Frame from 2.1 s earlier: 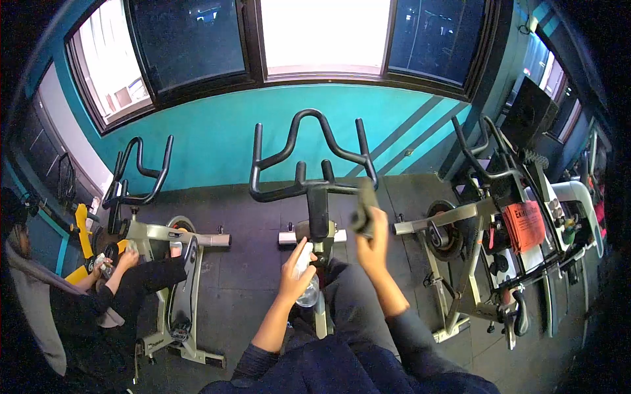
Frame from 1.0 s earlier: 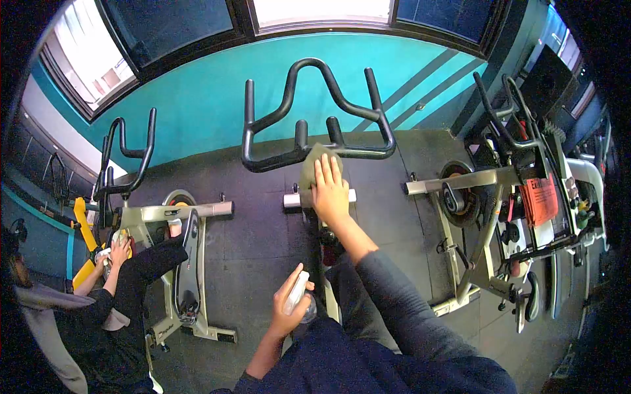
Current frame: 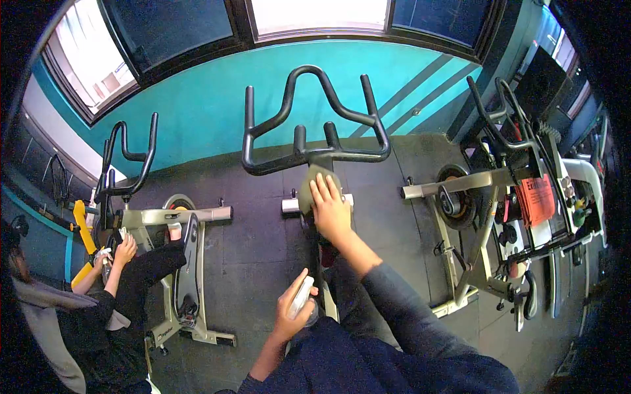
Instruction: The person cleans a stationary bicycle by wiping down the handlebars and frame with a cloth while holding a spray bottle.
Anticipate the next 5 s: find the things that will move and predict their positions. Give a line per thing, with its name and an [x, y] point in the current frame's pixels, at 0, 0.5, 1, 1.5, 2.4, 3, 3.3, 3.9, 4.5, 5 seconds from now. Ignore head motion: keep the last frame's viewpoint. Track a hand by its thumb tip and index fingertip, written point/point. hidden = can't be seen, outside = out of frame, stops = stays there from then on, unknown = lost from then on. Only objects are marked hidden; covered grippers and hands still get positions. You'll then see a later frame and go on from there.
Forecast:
olive green cloth: [319, 187] [323, 153] [305, 136] [302, 138] [354, 164] [333, 134] [325, 160] [334, 229] [303, 160] [266, 164]
clear spray bottle with white nozzle: [305, 302] [295, 299] [292, 291] [294, 299] [294, 314] [293, 301] [301, 311] [297, 319] [286, 306] [293, 296]
left hand: [309, 300]/[305, 271] [301, 297]/[295, 269] [299, 290]/[292, 262] [300, 298]/[292, 269] [301, 311]/[295, 282] [301, 298]/[294, 269] [308, 306]/[302, 277] [303, 316]/[296, 286] [294, 303]/[284, 274] [302, 297]/[292, 270]
right hand: [317, 205]/[314, 181] [329, 153]/[332, 131] [288, 141]/[291, 132] [293, 150]/[288, 136] [352, 173]/[366, 150] [327, 144]/[327, 128] [319, 173]/[325, 157] [344, 217]/[335, 206] [292, 173]/[283, 156] [254, 173]/[257, 158]

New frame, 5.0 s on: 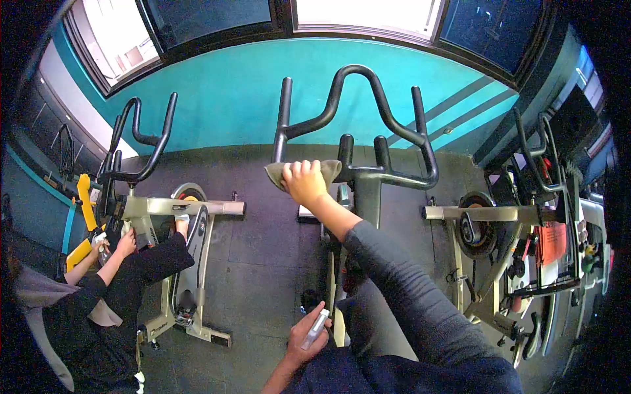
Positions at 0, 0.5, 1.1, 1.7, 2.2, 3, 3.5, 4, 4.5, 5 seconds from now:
olive green cloth: [301, 172] [281, 150] [282, 149] [309, 169] [317, 276] [422, 317] [355, 254] [346, 261] [351, 258] [354, 260]
clear spray bottle with white nozzle: [317, 331] [313, 320] [322, 320] [332, 334] [318, 381] outside [317, 386] [340, 366] [338, 358] [336, 360]
left hand: [326, 332]/[320, 303] [321, 321]/[318, 293] [331, 322]/[328, 295] [341, 335]/[341, 304] [325, 382]/[333, 356] outside/[350, 386] [327, 389]/[329, 361] [346, 370]/[357, 342] [344, 363]/[350, 333] [345, 364]/[349, 334]
right hand: [285, 181]/[291, 164] [270, 149]/[285, 149] [268, 151]/[287, 141] [307, 182]/[299, 169] [326, 283]/[325, 267] [452, 304]/[437, 286] [350, 273]/[341, 254] [337, 255]/[346, 251] [343, 260]/[358, 250] [371, 245]/[365, 249]

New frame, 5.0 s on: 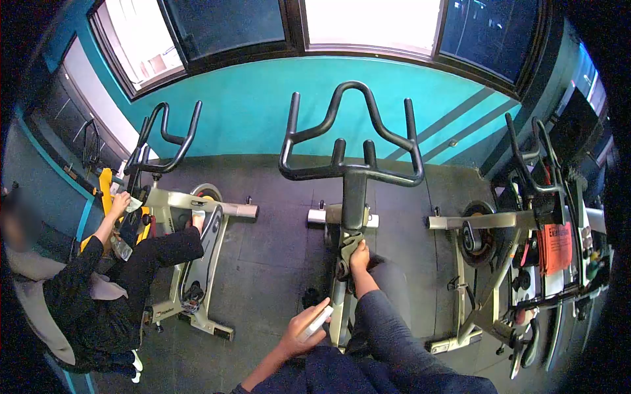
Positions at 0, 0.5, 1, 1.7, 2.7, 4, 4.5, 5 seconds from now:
olive green cloth: [348, 252] [342, 250] [346, 250] [342, 251] [336, 290] [361, 377] [383, 347] [389, 345]
clear spray bottle with white nozzle: [315, 324] [318, 322] [315, 322] [309, 318] [298, 327] [346, 393] [314, 342] [318, 331]
left hand: [324, 330]/[329, 299] [324, 328]/[331, 299] [324, 329]/[326, 295] [317, 323]/[322, 293] [305, 332]/[311, 301] outside/[373, 379] [326, 333]/[320, 310] [335, 322]/[331, 302]
right hand: [363, 238]/[359, 243] [343, 242]/[354, 240] [358, 242]/[360, 245] [340, 242]/[353, 238] [343, 271]/[324, 281] [367, 343]/[345, 344] [405, 320]/[365, 328] [411, 321]/[378, 324]

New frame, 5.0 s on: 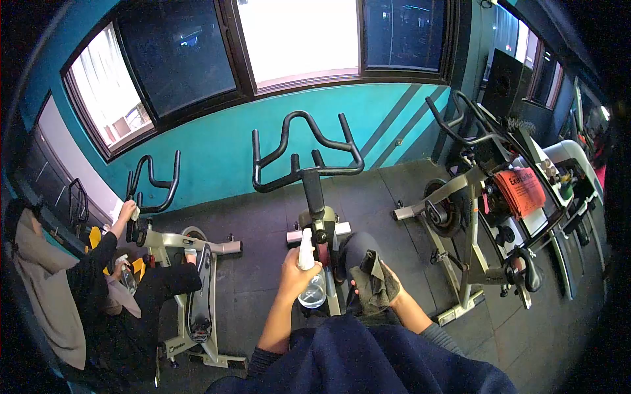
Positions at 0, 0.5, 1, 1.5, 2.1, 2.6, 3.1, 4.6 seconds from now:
olive green cloth: [374, 284] [375, 278] [367, 223] [312, 186] [309, 182] [309, 209] [307, 187] [309, 190]
clear spray bottle with white nozzle: [310, 278] [312, 261] [309, 268] [301, 276] [305, 280] [304, 284] [301, 275] [302, 282]
left hand: [319, 265]/[312, 252] [321, 247]/[314, 234] [320, 262]/[310, 245] [311, 273]/[301, 257] [317, 279]/[308, 262] [315, 282]/[306, 266] [311, 274]/[303, 259] [313, 281]/[304, 265]
right hand: [383, 258]/[357, 268] [383, 254]/[357, 262] [382, 206]/[360, 205] [299, 196]/[305, 176] [301, 192]/[304, 175] [314, 217]/[310, 203] [310, 188]/[305, 180] [312, 195]/[304, 186]

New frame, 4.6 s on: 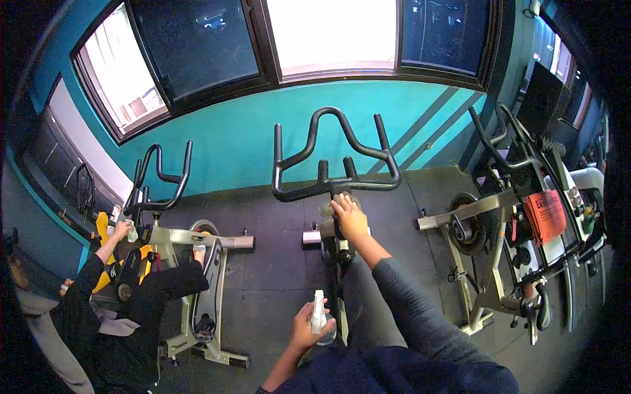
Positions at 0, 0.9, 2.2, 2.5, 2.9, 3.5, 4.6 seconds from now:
olive green cloth: [337, 207] [336, 199] [334, 196] [337, 224] [336, 222] [337, 202] [331, 194]
right hand: [340, 214]/[333, 201] [333, 198]/[331, 190] [335, 197]/[327, 188] [342, 227]/[333, 216] [340, 223]/[333, 214] [335, 202]/[329, 194] [337, 195]/[330, 187]

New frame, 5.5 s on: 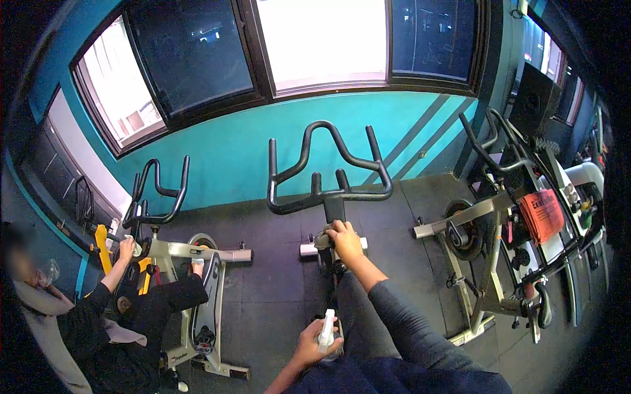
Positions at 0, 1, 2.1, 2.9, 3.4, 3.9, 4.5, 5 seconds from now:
olive green cloth: [327, 237] [327, 237] [328, 231] [340, 212] [327, 203] [314, 183] [334, 214] [332, 223]
clear spray bottle with white nozzle: [328, 337] [322, 340] [320, 335] [319, 334] [322, 324] [315, 320] [317, 337] [313, 339]
left hand: [342, 340]/[335, 320] [336, 343]/[327, 321] [333, 337]/[325, 316] [335, 338]/[326, 318] [336, 326]/[326, 305] [330, 320]/[319, 302] [331, 338]/[321, 316] [329, 342]/[320, 318]
right hand: [335, 239]/[329, 232] [335, 238]/[329, 232] [342, 233]/[335, 226] [349, 222]/[346, 208] [338, 206]/[330, 198] [313, 190]/[310, 184] [325, 225]/[324, 218] [349, 234]/[339, 220]

